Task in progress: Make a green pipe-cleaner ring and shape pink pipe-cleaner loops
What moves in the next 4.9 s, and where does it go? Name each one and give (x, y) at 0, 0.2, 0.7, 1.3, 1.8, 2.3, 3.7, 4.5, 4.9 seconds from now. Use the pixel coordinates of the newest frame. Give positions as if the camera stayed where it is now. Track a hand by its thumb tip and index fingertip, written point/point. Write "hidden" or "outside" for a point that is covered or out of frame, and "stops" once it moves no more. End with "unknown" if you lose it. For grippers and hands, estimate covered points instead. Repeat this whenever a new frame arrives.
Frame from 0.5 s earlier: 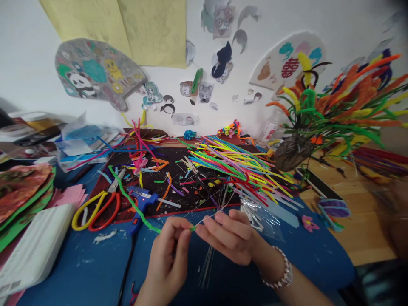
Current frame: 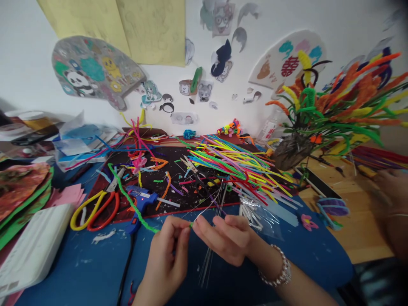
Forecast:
green pipe cleaner twisted around a thin wire: (147, 225) (146, 226) (146, 226) (148, 224) (149, 222) (147, 216) stops
right hand: (208, 223)/(196, 230) (202, 229)/(193, 224) (202, 218)/(196, 217) (200, 224)/(193, 219) (199, 219)/(196, 219) (200, 216)/(197, 219) (200, 218)/(196, 219) (201, 215)/(199, 222) (202, 218)/(201, 225)

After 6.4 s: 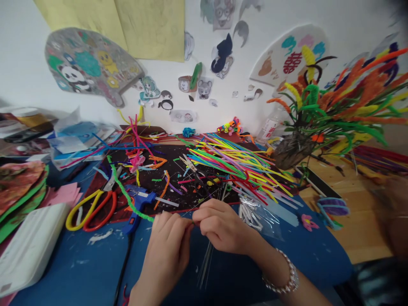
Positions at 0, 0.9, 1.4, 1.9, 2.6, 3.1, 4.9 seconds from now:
green pipe cleaner twisted around a thin wire: (143, 216) (144, 216) (145, 214) (145, 217) (144, 215) (150, 219) (211, 226)
left hand: (186, 225)/(192, 232) (186, 224)/(191, 232) (187, 226)/(191, 234) (188, 226)/(194, 223) (191, 225)/(192, 225) (193, 226)/(196, 222) (103, 228)/(99, 233)
right hand: (205, 222)/(201, 236) (203, 229)/(199, 239) (204, 233)/(201, 242) (201, 220)/(197, 217) (204, 216)/(201, 216) (245, 217)/(242, 218) unknown

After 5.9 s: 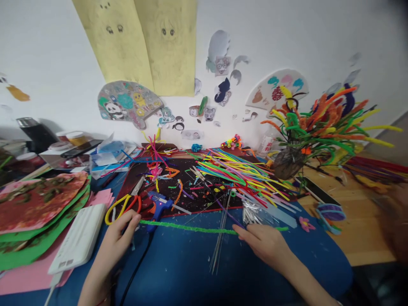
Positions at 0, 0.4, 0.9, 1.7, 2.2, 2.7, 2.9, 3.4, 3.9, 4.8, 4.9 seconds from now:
green pipe cleaner twisted around a thin wire: (204, 230) (207, 225) (198, 222) (197, 211) (199, 155) (168, 175) (158, 190) (141, 203) (134, 212) (165, 215) (165, 213)
left hand: (140, 218)/(137, 226) (142, 217)/(140, 223) (136, 217)/(135, 222) (135, 201)/(133, 207) (111, 185)/(107, 186) (146, 200)/(148, 182) (179, 208)/(186, 204) (171, 211)/(174, 215) (165, 216)/(166, 219) (184, 228)/(186, 227) (192, 234)/(196, 225)
right hand: (244, 235)/(235, 229) (242, 230)/(234, 226) (264, 230)/(244, 221) (267, 223)/(245, 213) (257, 208)/(243, 197) (226, 212)/(212, 203) (214, 218)/(202, 209) (227, 245)/(222, 225) (240, 243)/(232, 234) (244, 245)/(239, 248) (243, 247)/(238, 250)

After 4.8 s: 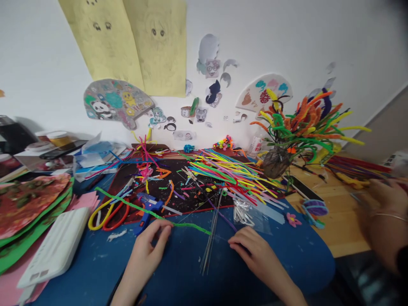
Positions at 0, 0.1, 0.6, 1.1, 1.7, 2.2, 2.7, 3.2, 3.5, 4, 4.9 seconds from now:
green pipe cleaner twisted around a thin wire: (153, 215) (153, 213) (141, 216) (140, 215) (137, 216) (140, 217) (139, 216) (140, 218) (139, 219) (141, 217) (145, 218)
left hand: (173, 228)/(175, 227) (181, 234)/(185, 224) (182, 236)/(187, 238) (180, 238)/(186, 237) (180, 243)/(186, 242) (180, 243)/(186, 242) (179, 242)/(185, 241) (180, 244)/(185, 244) (181, 244)/(186, 246) (180, 244)/(185, 248) (179, 245)/(184, 249)
right hand: (234, 243)/(229, 246) (233, 245)/(228, 248) (233, 220)/(231, 224) (228, 232)/(222, 228) (222, 234)/(217, 234) (223, 243)/(220, 220) (253, 220)/(253, 210) (226, 233)/(222, 232) (228, 251)/(224, 248) (227, 264)/(228, 267) (229, 246)/(240, 245)

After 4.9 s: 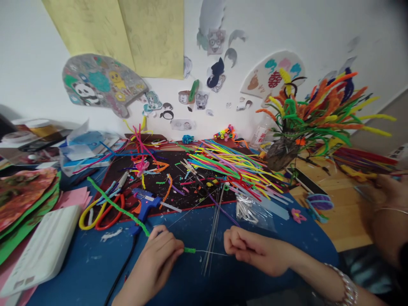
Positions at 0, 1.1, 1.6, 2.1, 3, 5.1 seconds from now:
green pipe cleaner twisted around a thin wire: (138, 222) (132, 228) (132, 227) (128, 226) (127, 231) (92, 229)
left hand: (178, 249)/(183, 253) (173, 242)/(178, 243) (174, 242)/(178, 243) (175, 243)/(179, 244) (177, 245)/(180, 250) (109, 257)/(119, 261)

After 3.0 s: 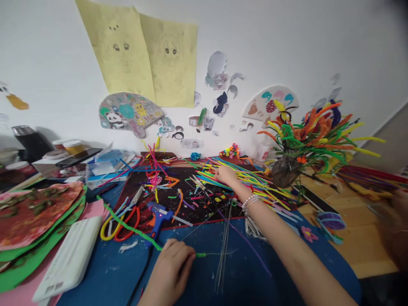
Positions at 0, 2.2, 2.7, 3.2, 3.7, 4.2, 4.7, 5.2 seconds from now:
green pipe cleaner twisted around a thin wire: (148, 239) (125, 232) (140, 230) (140, 231) (127, 219) (120, 221) (105, 230) (114, 227)
straight green pipe cleaner: hidden (222, 218) (227, 217) (291, 243) (255, 233) stops
blue hot glue gun: (159, 217) (159, 217) (159, 217) (159, 217) (159, 217) (160, 214) (170, 208) (204, 214)
left hand: (192, 256)/(195, 261) (137, 260)/(145, 264) (184, 246)/(186, 240) (185, 245)/(181, 256) (143, 246)/(159, 250) (99, 265)/(118, 271) (83, 275)/(97, 288) (90, 268)/(111, 276)
right hand: (216, 174)/(218, 171) (197, 298)/outside (198, 236)/(198, 240) (225, 234)/(217, 233) (186, 242)/(191, 240) (151, 227)/(164, 228) (172, 224)/(177, 224) (203, 235)/(201, 225)

